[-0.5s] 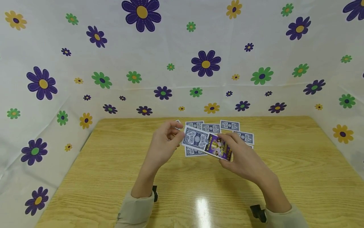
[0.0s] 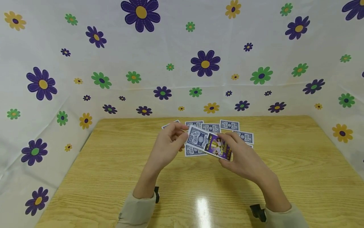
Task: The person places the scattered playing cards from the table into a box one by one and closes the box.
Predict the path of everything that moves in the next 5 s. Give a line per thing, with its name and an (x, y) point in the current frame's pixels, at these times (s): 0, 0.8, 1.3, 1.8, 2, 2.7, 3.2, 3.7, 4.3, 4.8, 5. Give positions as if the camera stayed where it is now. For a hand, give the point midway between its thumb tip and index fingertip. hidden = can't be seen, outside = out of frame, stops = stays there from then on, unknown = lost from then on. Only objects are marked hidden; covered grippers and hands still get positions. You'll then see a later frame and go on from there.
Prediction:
left hand: (182, 131) (188, 136) (187, 137) (187, 137) (187, 138) (188, 139) (188, 141) (188, 141) (186, 145) (187, 147) (187, 147)

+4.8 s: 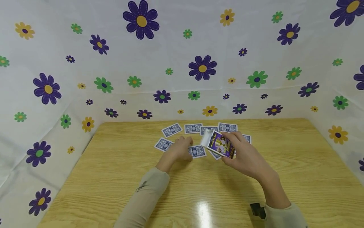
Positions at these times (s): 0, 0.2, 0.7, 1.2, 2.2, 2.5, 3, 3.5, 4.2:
blue-backed playing card: (195, 152) (195, 152) (195, 152) (195, 151) (191, 154) (192, 149) (187, 134) (188, 132) (193, 136)
left hand: (186, 149) (186, 150) (185, 151) (185, 149) (183, 143) (181, 140) (175, 133) (172, 130) (176, 132)

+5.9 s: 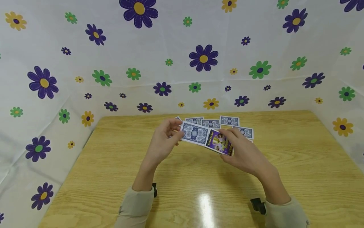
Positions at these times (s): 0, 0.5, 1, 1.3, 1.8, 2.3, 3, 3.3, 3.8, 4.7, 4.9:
blue-backed playing card: (195, 134) (195, 134) (197, 135) (199, 135) (201, 136) (203, 136) (207, 137) hidden hidden hidden hidden
left hand: (177, 127) (177, 126) (179, 127) (181, 127) (183, 128) (185, 129) (189, 132) (189, 133) (190, 137) stops

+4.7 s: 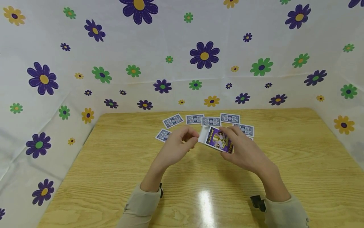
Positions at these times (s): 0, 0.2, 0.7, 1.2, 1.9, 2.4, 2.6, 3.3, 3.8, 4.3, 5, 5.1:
blue-backed playing card: (165, 136) (165, 136) (165, 136) (165, 136) (165, 136) (165, 136) (165, 136) (173, 143) (172, 149) (172, 148) (190, 144) (198, 135)
left hand: (191, 137) (191, 137) (188, 135) (183, 132) (163, 125) (161, 125) (162, 128) (163, 133) (164, 136) (160, 134) (167, 133) (169, 130)

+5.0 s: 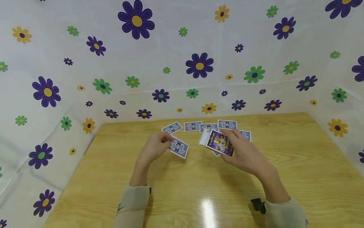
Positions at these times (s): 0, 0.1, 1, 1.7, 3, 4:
purple playing card box: (220, 143) (222, 143) (215, 135) (218, 146) stops
blue-backed playing card: (177, 147) (181, 142) (158, 117) (167, 119) (178, 125) (182, 126)
left hand: (166, 141) (167, 137) (161, 123) (169, 126) (174, 134) (175, 135)
right hand: (213, 141) (215, 141) (208, 136) (211, 145) stops

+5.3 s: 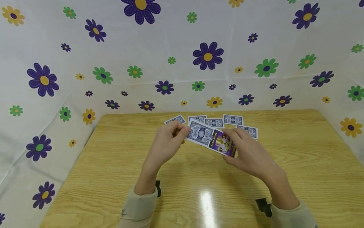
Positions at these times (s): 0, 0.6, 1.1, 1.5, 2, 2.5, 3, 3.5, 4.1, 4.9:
purple playing card box: (223, 143) (223, 144) (223, 143) (223, 143) (223, 143) (223, 144) (222, 143) (222, 142) (224, 138) (232, 134)
blue-backed playing card: (201, 134) (203, 134) (203, 134) (204, 134) (206, 136) (208, 138) hidden hidden hidden hidden
left hand: (182, 132) (184, 133) (183, 132) (184, 133) (185, 134) (186, 134) (187, 135) (186, 135) (186, 134) (194, 137)
right hand: (215, 142) (215, 142) (215, 142) (215, 142) (215, 142) (214, 143) (214, 143) (215, 142) (216, 138) (224, 134)

